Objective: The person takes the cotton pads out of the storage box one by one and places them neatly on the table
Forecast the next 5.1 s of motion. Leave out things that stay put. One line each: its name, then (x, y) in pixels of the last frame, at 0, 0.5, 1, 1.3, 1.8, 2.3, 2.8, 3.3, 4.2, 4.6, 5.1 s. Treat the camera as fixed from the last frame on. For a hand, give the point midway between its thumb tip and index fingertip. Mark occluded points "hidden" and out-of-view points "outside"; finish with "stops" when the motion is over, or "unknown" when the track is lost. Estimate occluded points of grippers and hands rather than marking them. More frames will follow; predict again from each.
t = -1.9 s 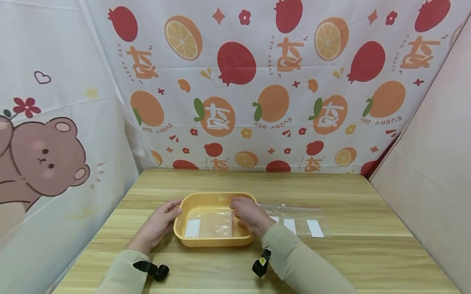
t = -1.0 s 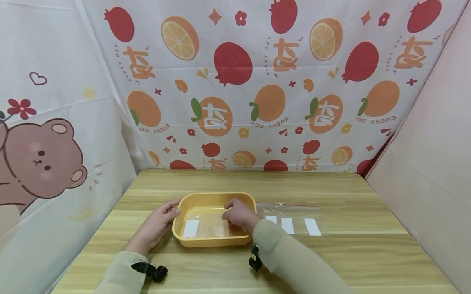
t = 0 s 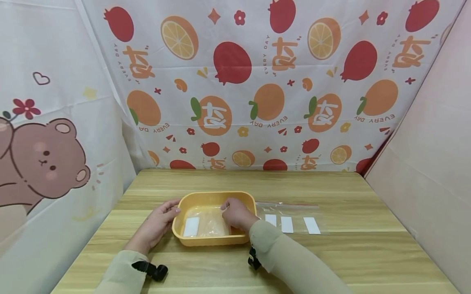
clear zip bag with white cotton pad: (206, 223) (208, 215) (223, 200) (236, 190) (258, 188) (291, 200) (319, 209) (345, 227) (349, 231) (345, 227) (342, 225)
right hand: (211, 214) (206, 199) (213, 185) (224, 177) (250, 171) (279, 183) (305, 192) (328, 214) (327, 215) (321, 210) (318, 208)

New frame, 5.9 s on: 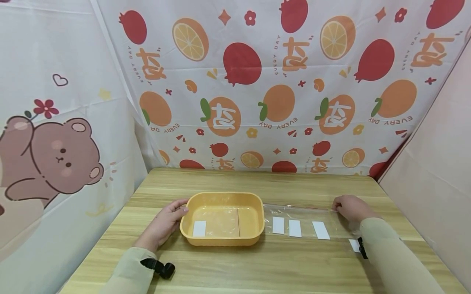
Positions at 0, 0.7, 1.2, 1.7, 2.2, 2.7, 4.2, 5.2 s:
right hand: (325, 211) (318, 201) (307, 197) (286, 193) (268, 197) (253, 196) (224, 205) (218, 212)

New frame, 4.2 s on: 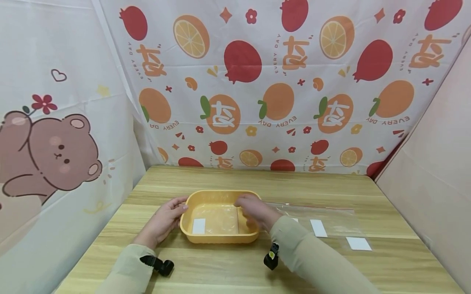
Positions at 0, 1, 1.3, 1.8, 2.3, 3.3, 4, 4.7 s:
clear zip bag with white cotton pad: (216, 221) (216, 221) (213, 221) (213, 220) (217, 218) (257, 199) (300, 211) (347, 225)
right hand: (223, 203) (217, 209) (213, 215) (212, 218) (213, 208) (248, 184) (289, 188) (339, 210)

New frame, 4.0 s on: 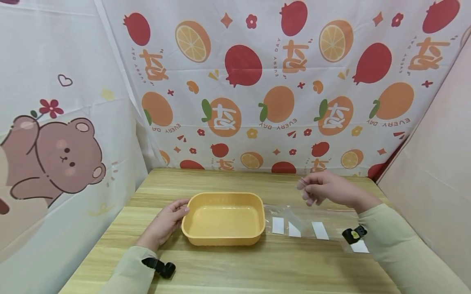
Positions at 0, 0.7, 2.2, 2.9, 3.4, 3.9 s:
clear zip bag with white cotton pad: (301, 212) (348, 227) (386, 235) (381, 232) (379, 231) (378, 231)
right hand: (290, 190) (340, 211) (361, 217) (355, 215) stops

